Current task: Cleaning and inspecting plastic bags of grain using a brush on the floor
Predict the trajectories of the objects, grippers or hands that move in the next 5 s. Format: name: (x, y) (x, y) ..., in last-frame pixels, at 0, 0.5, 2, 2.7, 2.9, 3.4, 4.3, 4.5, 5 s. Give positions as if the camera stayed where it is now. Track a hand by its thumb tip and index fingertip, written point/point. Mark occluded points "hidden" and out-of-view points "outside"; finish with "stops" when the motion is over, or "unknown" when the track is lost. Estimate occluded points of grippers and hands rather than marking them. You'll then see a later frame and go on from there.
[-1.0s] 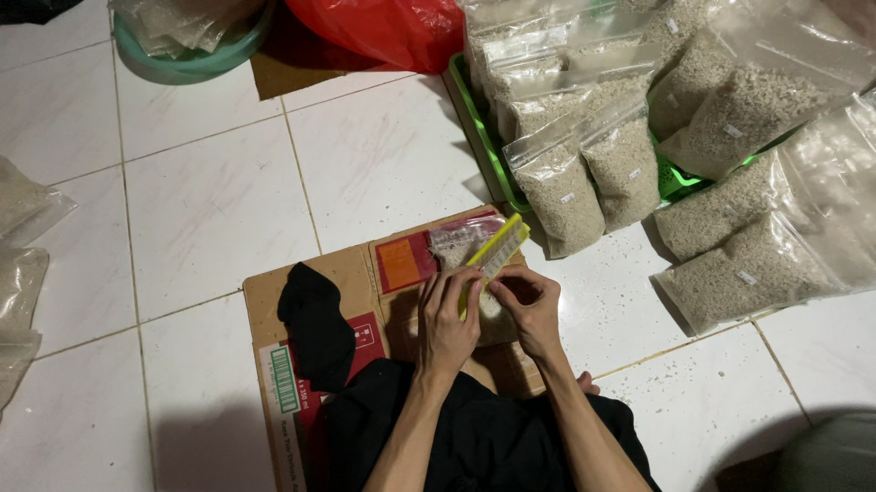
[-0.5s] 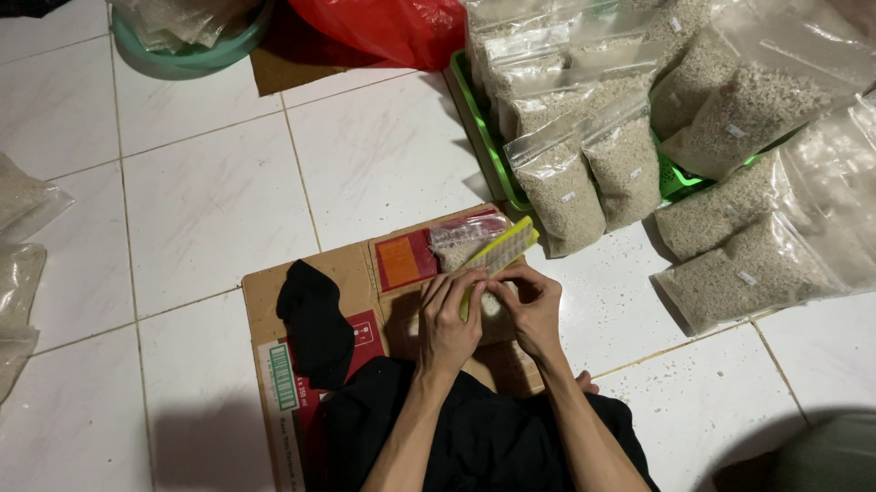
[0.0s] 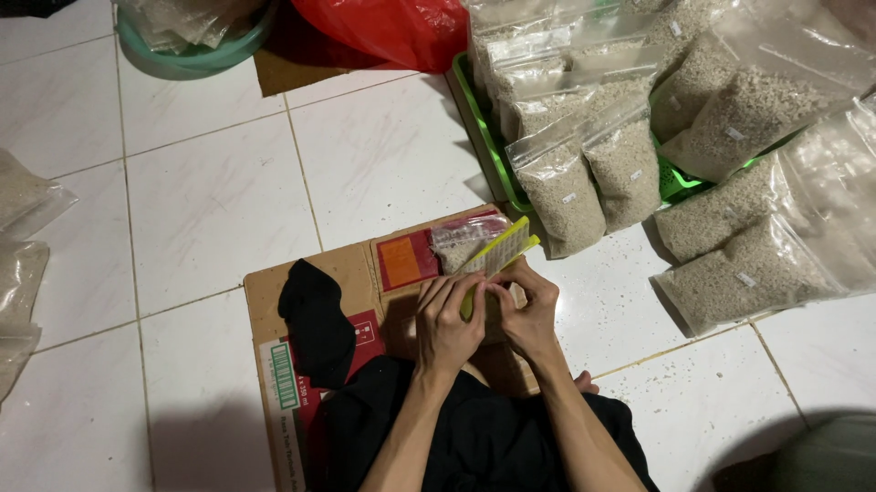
yellow pack of white label stickers: (495, 260) (493, 258) (492, 259) (488, 266) (481, 273) (473, 269) (458, 268) stops
left hand: (482, 282)/(483, 281) (476, 281)/(481, 279) (478, 282)/(483, 282) (494, 293)/(458, 254) (494, 296)/(438, 259) (486, 286)/(436, 255) stops

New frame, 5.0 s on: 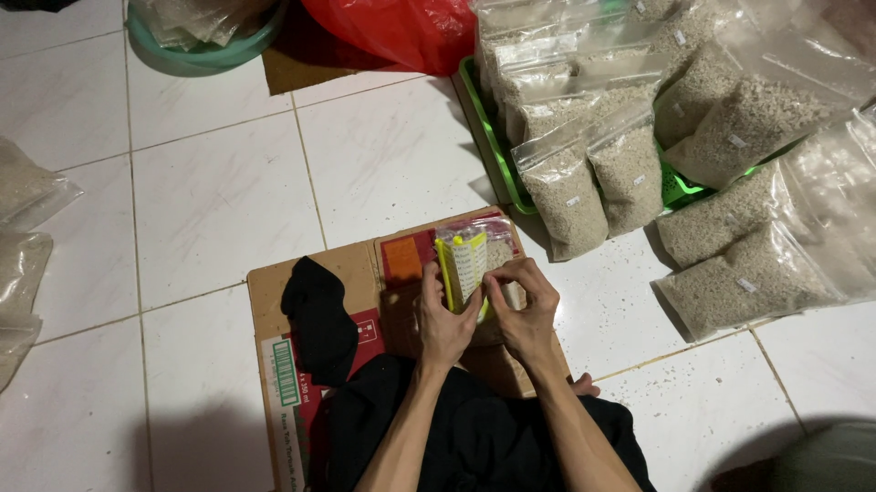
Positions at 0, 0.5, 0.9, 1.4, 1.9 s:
yellow pack of white label stickers: (464, 268) (454, 266) (415, 264) stops
left hand: (486, 289)/(444, 262) (477, 283)/(430, 260) (439, 282)/(391, 258) (485, 284)/(454, 257) (488, 286)/(457, 258)
right hand: (485, 276)/(487, 274) (484, 283)/(484, 282) (493, 285)/(497, 284) stops

